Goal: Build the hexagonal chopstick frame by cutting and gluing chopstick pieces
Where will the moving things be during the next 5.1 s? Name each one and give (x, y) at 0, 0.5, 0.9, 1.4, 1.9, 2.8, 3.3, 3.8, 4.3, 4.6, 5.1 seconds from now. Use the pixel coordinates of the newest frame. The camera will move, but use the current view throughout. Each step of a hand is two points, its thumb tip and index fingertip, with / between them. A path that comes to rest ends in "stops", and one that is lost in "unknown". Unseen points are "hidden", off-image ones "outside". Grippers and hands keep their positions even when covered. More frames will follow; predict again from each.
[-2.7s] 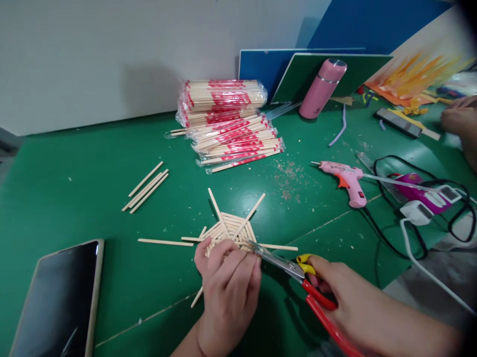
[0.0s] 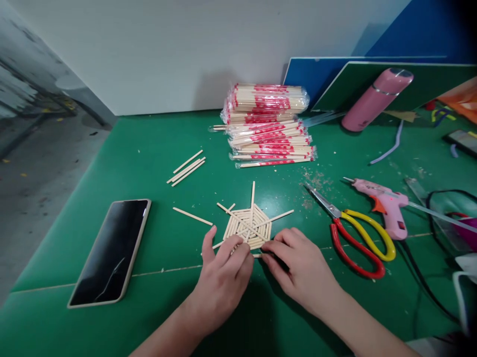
pink hot glue gun: (383, 200) (383, 200) (383, 200) (383, 200) (383, 200) (383, 200) (383, 200) (383, 200) (387, 197) (412, 183) (380, 196)
hexagonal chopstick frame: (250, 228) (252, 231) (253, 231) (254, 231) (252, 229) (252, 229) (252, 229) (252, 229) (261, 228) (263, 226) (265, 226)
short cut chopstick piece: (258, 256) (258, 258) (256, 261) (259, 254) (251, 253) (254, 247) (236, 249) (240, 233) (247, 265) (249, 271) (250, 257)
left hand: (249, 260)/(253, 260) (248, 260)/(254, 257) (247, 259)/(252, 256) (249, 260)/(252, 252) (256, 260)/(261, 269) (255, 251)/(261, 256) (240, 251)/(245, 254) (241, 232)/(243, 231) (243, 266)/(250, 266) (245, 273)/(252, 274) (264, 250)/(277, 244)
right hand: (269, 257)/(262, 252) (268, 260)/(267, 263) (268, 262)/(268, 269) (276, 262)/(274, 267) (263, 261)/(268, 272) (272, 243)/(274, 260) (359, 243)/(362, 272) (412, 307)/(403, 288) (383, 212)/(399, 206) (405, 200)/(413, 194) (378, 227)/(372, 212)

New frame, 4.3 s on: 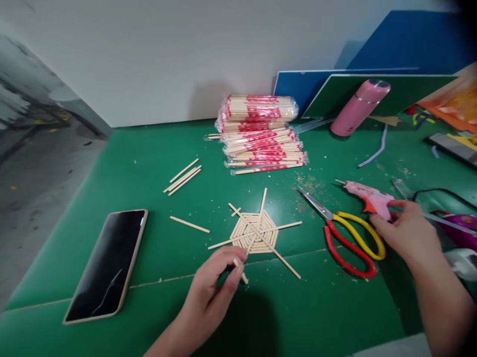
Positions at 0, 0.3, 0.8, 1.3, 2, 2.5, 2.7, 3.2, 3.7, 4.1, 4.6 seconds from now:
pink hot glue gun: (373, 198) (392, 185) (361, 198) (329, 244) (322, 267) (321, 268) (322, 268) (323, 264) (320, 262) (316, 268) (301, 269)
short cut chopstick piece: (241, 271) (244, 277) (245, 264) (246, 253) hidden hidden hidden hidden hidden hidden hidden
tiny chopstick offcut: (236, 211) (236, 211) (236, 211) (236, 211) (236, 211) (219, 214) (220, 210) (221, 202) (203, 198) stops
left hand: (238, 272)/(245, 272) (240, 280)/(247, 280) (258, 255)/(271, 249) (242, 262)/(253, 259) (231, 244)/(235, 246) (221, 220)/(224, 223) (231, 222)/(235, 224) (222, 217)/(225, 220) (233, 286)/(245, 280) (237, 275)/(246, 276) (237, 268)/(249, 268)
right hand: (370, 213)/(384, 206) (387, 201)/(395, 195) (362, 228)/(357, 213) (333, 279)/(322, 252) (325, 301)/(316, 274) (324, 297)/(316, 273) (324, 297)/(317, 274) (328, 292)/(318, 269) (326, 295)/(317, 265) (321, 303)/(311, 274) (310, 301)/(301, 272)

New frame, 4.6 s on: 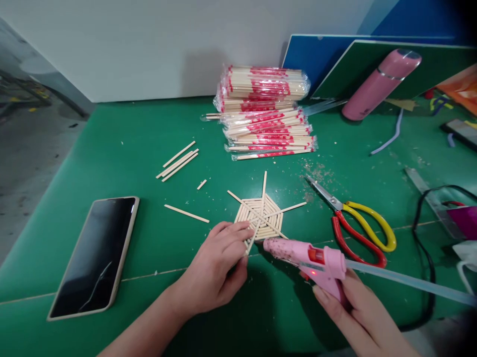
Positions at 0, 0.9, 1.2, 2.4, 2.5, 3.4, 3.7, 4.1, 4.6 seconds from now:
pink hot glue gun: (312, 262) (310, 262) (311, 262) (319, 258) (320, 260) (314, 260) (318, 260) (322, 260) (313, 259)

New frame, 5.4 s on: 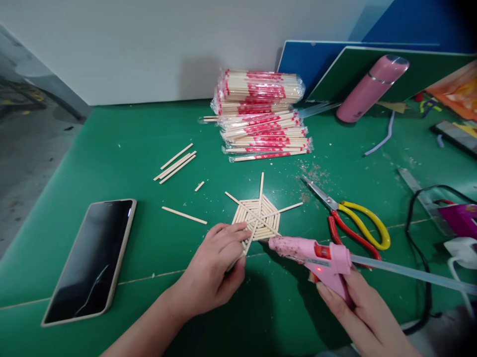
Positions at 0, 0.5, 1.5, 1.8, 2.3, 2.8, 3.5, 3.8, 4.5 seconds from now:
pink hot glue gun: (317, 258) (328, 258) (333, 258) (337, 258) (341, 261) (339, 263) (362, 235) (357, 242) (360, 244)
short cut chopstick piece: hidden hidden hidden (234, 262) (234, 262) (236, 248) (257, 266) (266, 263) (269, 277)
left hand: (241, 260)/(252, 258) (241, 260)/(254, 256) (240, 259)/(255, 255) (241, 259)/(255, 254) (241, 259)/(255, 254) (237, 255)/(244, 257) (255, 261)/(257, 267) (263, 263)/(266, 264) (263, 282)/(272, 281)
right hand: (325, 292)/(316, 266) (334, 295)/(323, 276) (338, 295)/(328, 276) (343, 295)/(331, 274) (344, 297)/(334, 272) (343, 304)/(335, 276) (363, 263)/(353, 251) (360, 272)/(346, 259) (363, 276)/(355, 275)

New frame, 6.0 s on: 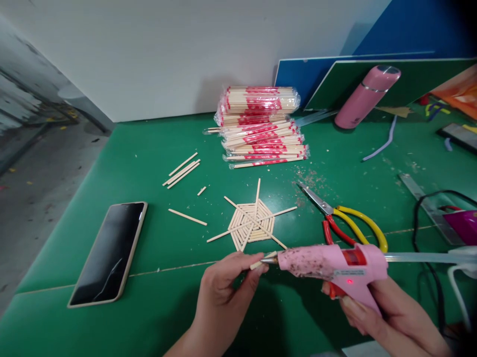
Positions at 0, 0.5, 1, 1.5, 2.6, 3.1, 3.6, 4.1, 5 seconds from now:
pink hot glue gun: (341, 269) (341, 269) (342, 268) (343, 264) (368, 197) stops
short cut chopstick piece: (262, 261) (261, 260) (262, 263) (260, 262) (257, 262) (259, 261) (258, 250) (259, 246) (262, 241)
left hand: (259, 271)/(268, 260) (258, 273)/(267, 262) (260, 274)/(268, 263) (257, 275)/(265, 264) (255, 267)/(256, 263) (257, 275)/(260, 263) (250, 253)/(256, 227) (249, 247)/(257, 244) (252, 242)/(255, 249)
right hand: (346, 303)/(331, 282) (348, 299)/(335, 281) (347, 300)/(333, 281) (349, 296)/(337, 277) (275, 274)/(275, 270) (277, 257)/(277, 265) (269, 251)/(271, 260) (265, 246)/(269, 261) (282, 246)/(276, 235)

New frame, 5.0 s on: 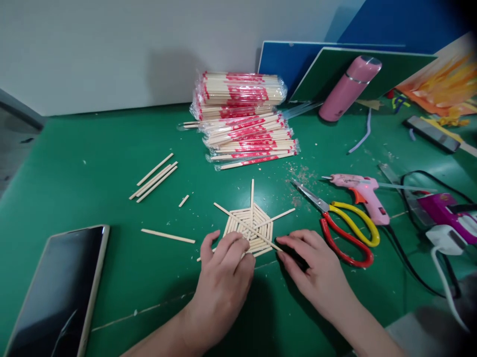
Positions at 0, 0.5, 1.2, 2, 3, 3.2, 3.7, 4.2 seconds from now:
short cut chopstick piece: (263, 252) (260, 253) (254, 256) stops
left hand: (253, 258)/(257, 264) (250, 261)/(253, 253) (237, 267)/(244, 267) (241, 263)/(244, 271) stops
right hand: (285, 255)/(277, 243) (282, 255)/(277, 244) (252, 260)/(255, 253) (258, 259)/(255, 261) (258, 258)/(258, 261) (257, 259)/(256, 260) (259, 259)/(257, 261) (267, 257)/(264, 254)

